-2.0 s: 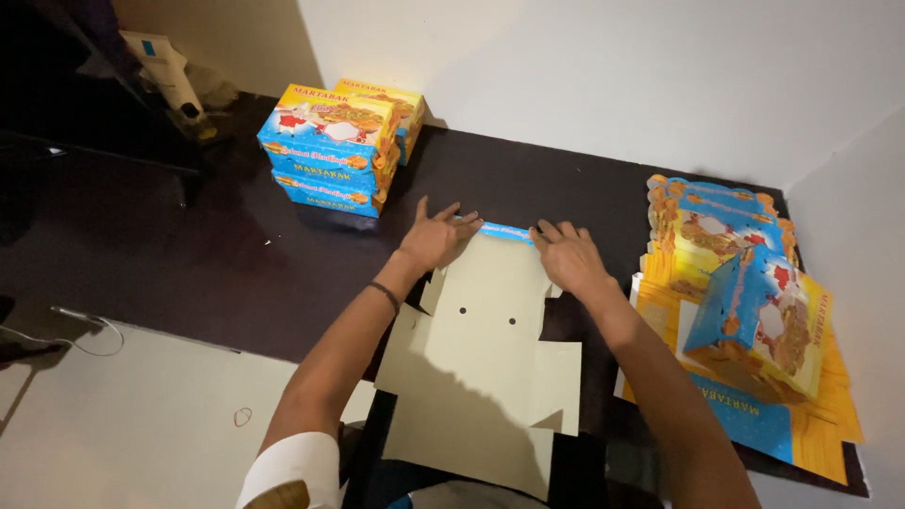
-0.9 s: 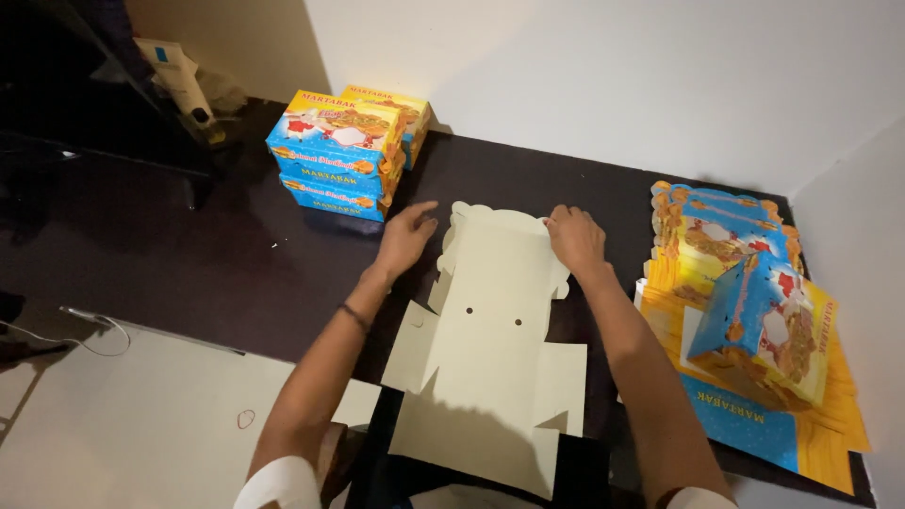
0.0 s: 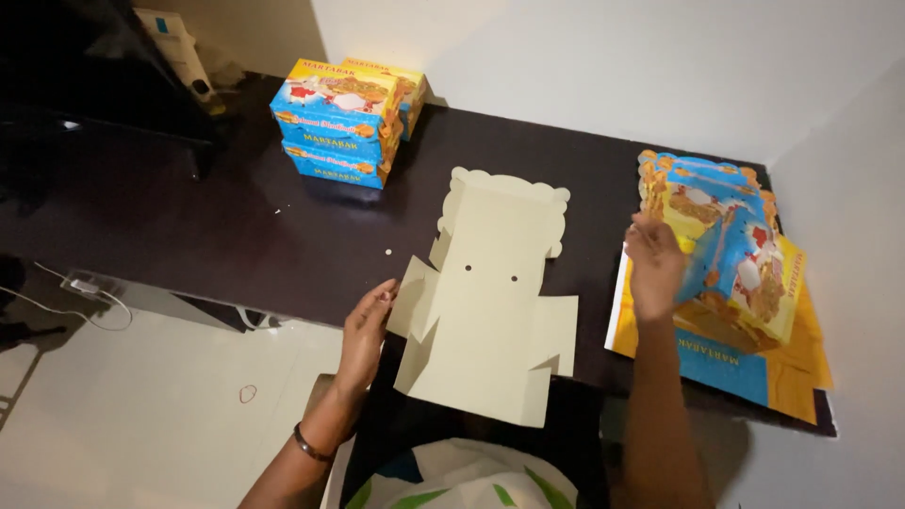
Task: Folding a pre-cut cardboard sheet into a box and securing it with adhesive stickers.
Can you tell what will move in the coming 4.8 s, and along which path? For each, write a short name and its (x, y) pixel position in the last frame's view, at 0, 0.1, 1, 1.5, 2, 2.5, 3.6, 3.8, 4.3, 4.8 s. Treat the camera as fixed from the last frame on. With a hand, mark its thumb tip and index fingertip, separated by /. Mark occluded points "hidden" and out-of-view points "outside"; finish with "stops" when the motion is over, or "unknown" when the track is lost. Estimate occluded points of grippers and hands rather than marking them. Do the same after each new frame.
left hand: (386, 297)/(394, 280) (391, 302)/(396, 282) (419, 280)/(421, 260) (422, 277)/(420, 256) (448, 286)/(448, 270) (446, 282)/(439, 267) (398, 270)/(403, 256) (402, 303)/(409, 281) (447, 339)/(443, 292) (420, 334)/(412, 278)
right hand: (631, 235)/(638, 219) (644, 254)/(649, 242) (570, 334)/(581, 307) (569, 332)/(580, 306) (570, 331)/(580, 305) (569, 331)/(579, 306) (577, 325)/(586, 297) (577, 321)/(584, 295) (553, 337)/(560, 303) (580, 353)/(586, 320)

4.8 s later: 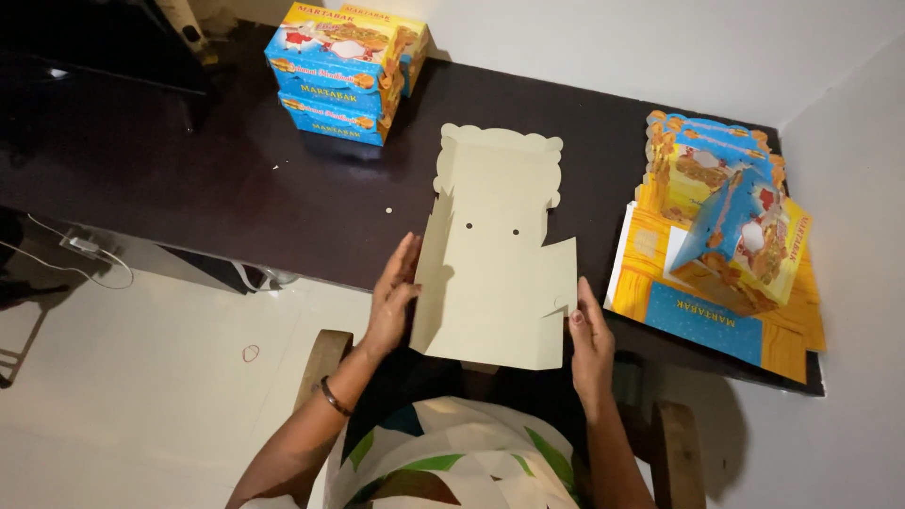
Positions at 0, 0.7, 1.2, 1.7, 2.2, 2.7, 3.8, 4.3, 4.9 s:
pre-cut cardboard box sheet, cream inside with scalloped lid: (492, 250) (489, 248) (492, 239) (493, 232) (496, 238) (495, 237) (494, 225) (496, 215) (496, 215)
left hand: (419, 291)/(411, 234) (422, 373)/(408, 348) (426, 331)/(417, 328) (436, 333)/(432, 327) (438, 330)/(440, 312) (451, 313)/(448, 281) (437, 303)/(438, 267) (422, 310)/(424, 270) (426, 308)/(446, 304)
right hand: (577, 311)/(584, 280) (559, 346)/(568, 333) (538, 342)/(548, 319) (538, 328)/(548, 304) (557, 323)/(555, 308) (564, 310)/(563, 280) (549, 298)/(563, 258) (552, 331)/(585, 278) (563, 324)/(562, 298)

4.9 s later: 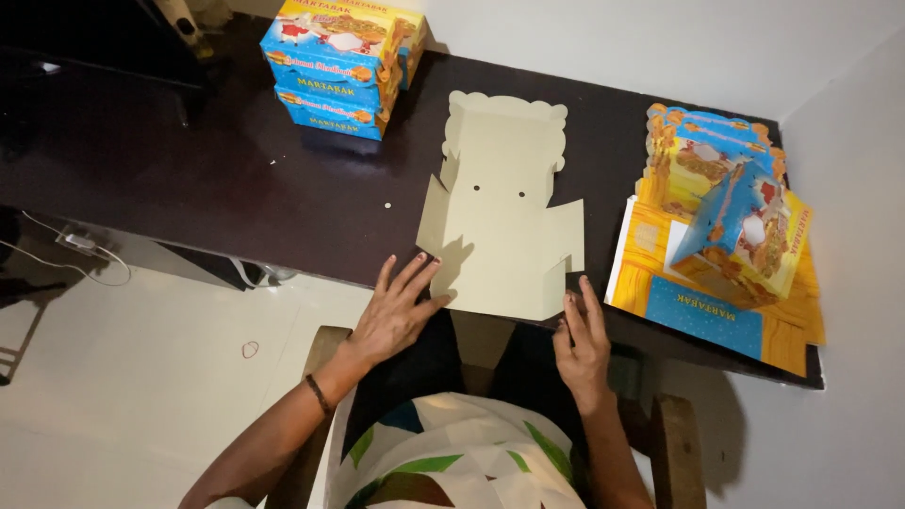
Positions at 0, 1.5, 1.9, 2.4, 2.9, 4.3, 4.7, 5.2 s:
left hand: (429, 305)/(450, 301) (435, 227)/(427, 215) (429, 235)/(432, 229) (429, 242)/(433, 235) (428, 246)/(432, 238) (424, 245)/(430, 249) stops
right hand: (567, 319)/(567, 293) (469, 300)/(466, 287) (470, 295)/(468, 285) (474, 279)/(474, 279) (472, 266)/(479, 274) (471, 261)/(450, 236) stops

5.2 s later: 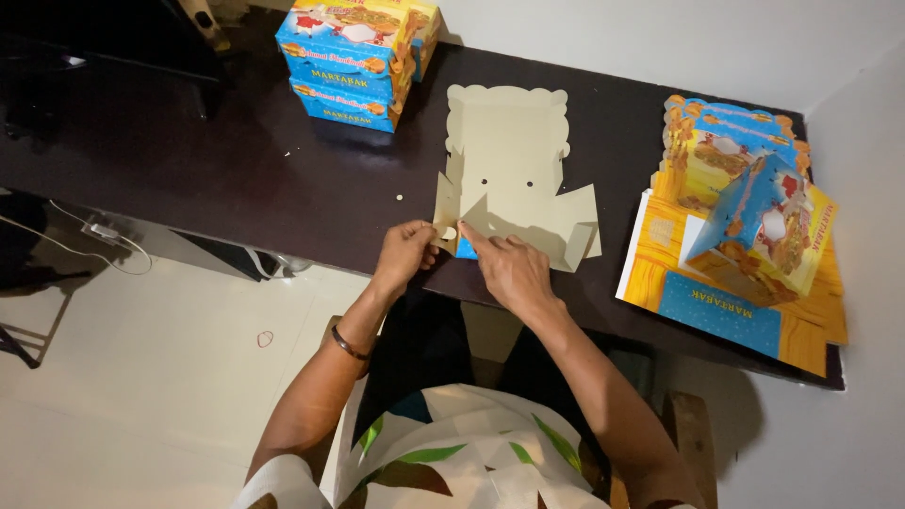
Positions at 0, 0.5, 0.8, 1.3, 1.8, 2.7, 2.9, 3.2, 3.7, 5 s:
pre-cut cardboard box sheet, cream inside with scalloped lid: (509, 189) (505, 182) (498, 179) stops
left hand: (434, 233)/(439, 236) (445, 235)/(450, 237) (455, 242)/(459, 243) (460, 249)/(463, 251) (464, 247)/(472, 248) (479, 241)/(478, 248) (479, 241)/(475, 250) stops
right hand: (484, 252)/(460, 226) (492, 248)/(471, 228) (484, 246)/(481, 227) (492, 241)/(484, 231) (489, 229)/(491, 236) (483, 232)/(489, 242) (486, 233)/(490, 242) (491, 234)/(495, 242) (485, 229)/(491, 238) (479, 229)/(488, 232)

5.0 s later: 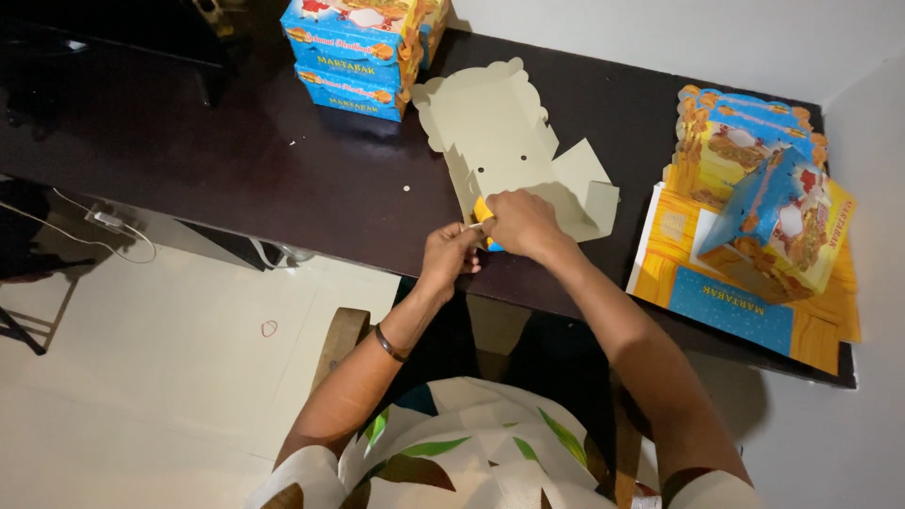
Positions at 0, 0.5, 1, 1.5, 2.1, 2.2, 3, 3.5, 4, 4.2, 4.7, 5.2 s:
pre-cut cardboard box sheet, cream inside with scalloped lid: (505, 164) (505, 164) (504, 164) (503, 166) (503, 166) (503, 167) (505, 191) (472, 203) (482, 206) (475, 215) (456, 205) (457, 205)
left hand: (484, 232)/(477, 242) (485, 234)/(477, 243) (484, 235)/(477, 243) (484, 234)/(476, 244) (456, 238)/(459, 241) (459, 240)/(460, 243) (495, 290)/(498, 286) (507, 313)/(512, 299) (526, 315)/(532, 296) (532, 323)/(540, 307) (512, 324)/(521, 295) (514, 272)/(523, 256)
right hand: (486, 222)/(495, 224) (490, 228)/(498, 229) (484, 226)/(489, 225) (486, 226)/(496, 233) (486, 233)/(484, 231) (484, 235)/(483, 230) (523, 279)/(526, 279) (532, 277)/(516, 281) (544, 271)/(528, 271) (550, 281)/(540, 284) (535, 260)/(531, 258) (535, 258)/(530, 256)

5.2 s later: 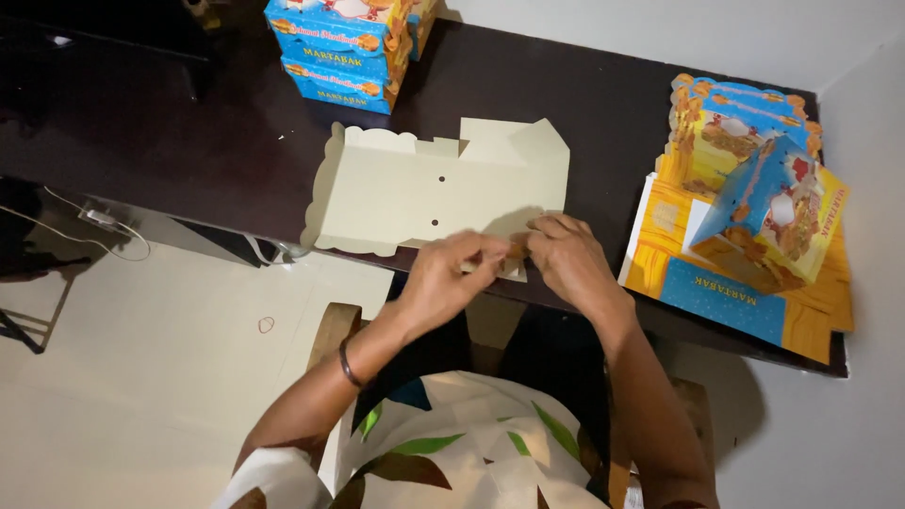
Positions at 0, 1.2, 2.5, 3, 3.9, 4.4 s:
left hand: (503, 262)/(512, 247) (499, 251)/(516, 233) (510, 253)/(515, 250) (499, 245)/(503, 246) (498, 252)/(500, 253) (495, 255)/(496, 260)
right hand: (526, 249)/(522, 247) (547, 272)/(534, 257) (519, 277)/(508, 268) stops

